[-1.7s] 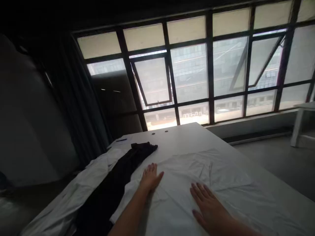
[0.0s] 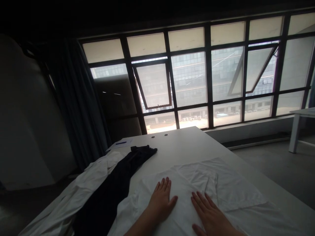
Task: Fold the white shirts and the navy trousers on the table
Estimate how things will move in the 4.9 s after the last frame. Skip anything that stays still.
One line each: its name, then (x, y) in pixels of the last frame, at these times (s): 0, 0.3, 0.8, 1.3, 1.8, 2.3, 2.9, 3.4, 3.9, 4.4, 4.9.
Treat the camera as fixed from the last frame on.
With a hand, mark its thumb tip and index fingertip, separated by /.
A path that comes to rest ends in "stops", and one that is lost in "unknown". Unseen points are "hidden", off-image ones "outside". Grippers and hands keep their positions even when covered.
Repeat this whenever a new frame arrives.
white shirt: (190, 202) (191, 201) (191, 195) stops
left hand: (176, 197)/(171, 180) (169, 203)/(164, 188) (176, 202)/(173, 185) (143, 183)/(141, 176) (135, 178)/(135, 182) (133, 189)/(135, 184) (137, 183)/(133, 190) (133, 207)/(124, 209) (124, 211)/(124, 204) (150, 190)/(151, 182) (159, 197)/(155, 183)
right hand: (196, 228)/(190, 199) (213, 227)/(206, 201) (203, 190)/(202, 177) (202, 185)/(202, 174) unknown

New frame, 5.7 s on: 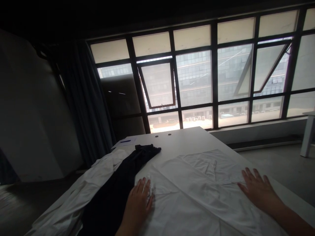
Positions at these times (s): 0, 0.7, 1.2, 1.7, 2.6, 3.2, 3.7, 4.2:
white shirt: (195, 193) (196, 194) (196, 194) (196, 193) (196, 189) (195, 184) (195, 182) (194, 180)
left hand: (153, 197)/(151, 183) (173, 225)/(170, 199) (174, 225)/(170, 200) (173, 225)/(167, 199) (185, 234)/(193, 226) (149, 217)/(156, 214) (148, 200)/(145, 210) (147, 190)/(144, 200)
right hand: (237, 187)/(239, 175) (254, 178)/(255, 180) (253, 177)/(252, 175) (234, 189)/(235, 180) outside/(204, 225) (244, 220)/(226, 195) (280, 203)/(275, 197) (256, 174)/(257, 178)

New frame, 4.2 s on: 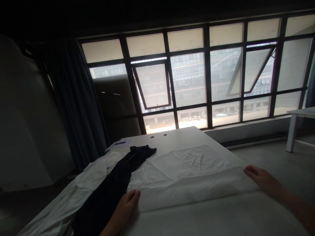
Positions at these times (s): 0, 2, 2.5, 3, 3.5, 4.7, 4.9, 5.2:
left hand: (141, 191)/(139, 201) (140, 192)/(137, 199) (130, 188)/(129, 195) (153, 203)/(156, 189) (154, 204)/(154, 188) (167, 228)/(168, 199) (172, 206)/(176, 198) (183, 197)/(182, 182)
right hand: (245, 170)/(247, 173) (238, 172)/(243, 179) (241, 172)/(245, 177) (241, 173)/(247, 178) (242, 173)/(247, 179) (213, 192)/(208, 179) (200, 194)/(194, 182) (185, 199)/(181, 184)

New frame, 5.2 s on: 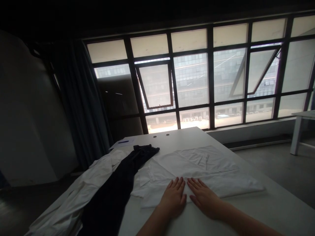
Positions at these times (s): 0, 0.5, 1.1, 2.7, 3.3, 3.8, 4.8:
left hand: (187, 195)/(186, 181) (180, 196)/(176, 179) (167, 196)/(162, 180) unknown
right hand: (190, 197)/(185, 182) (221, 184)/(217, 172) (242, 177)/(238, 166) (215, 180)/(215, 172) (169, 201)/(166, 185) (172, 200)/(167, 186) (173, 195)/(172, 181)

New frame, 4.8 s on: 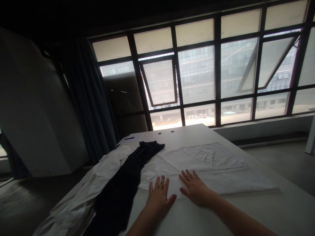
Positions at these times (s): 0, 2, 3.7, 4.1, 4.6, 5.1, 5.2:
white shirt: (198, 171) (200, 194) (196, 192) (196, 191) (196, 191) (198, 192) (197, 195)
left hand: (175, 195)/(168, 179) (146, 204)/(146, 197) (152, 172)/(150, 171) (153, 174)/(148, 173) (152, 169)/(150, 170) (149, 171)/(146, 174) (148, 176)/(145, 179)
right hand: (180, 190)/(178, 176) (255, 191)/(256, 191) (223, 159)/(219, 154) (220, 157)/(219, 157) (221, 155)/(221, 156) (235, 158)/(234, 159) (241, 166)/(240, 167)

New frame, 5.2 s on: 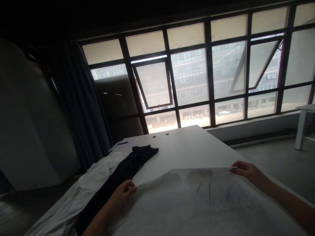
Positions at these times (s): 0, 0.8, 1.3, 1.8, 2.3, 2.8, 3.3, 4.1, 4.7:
white shirt: (188, 205) (189, 210) (191, 210) (192, 211) stops
left hand: (137, 187)/(134, 190) (168, 213)/(171, 203) (176, 211)/(176, 209) (175, 209)/(176, 208) (172, 204)/(171, 192) (175, 206)/(172, 189) (135, 187)/(136, 189) (134, 184)/(130, 194) (134, 195)/(133, 188)
right hand: (232, 170)/(231, 171) (249, 189)/(244, 188) (239, 184)/(245, 190) (239, 186)/(250, 195) (241, 186)/(249, 195) (194, 187)/(194, 182) (170, 198)/(172, 182) stops

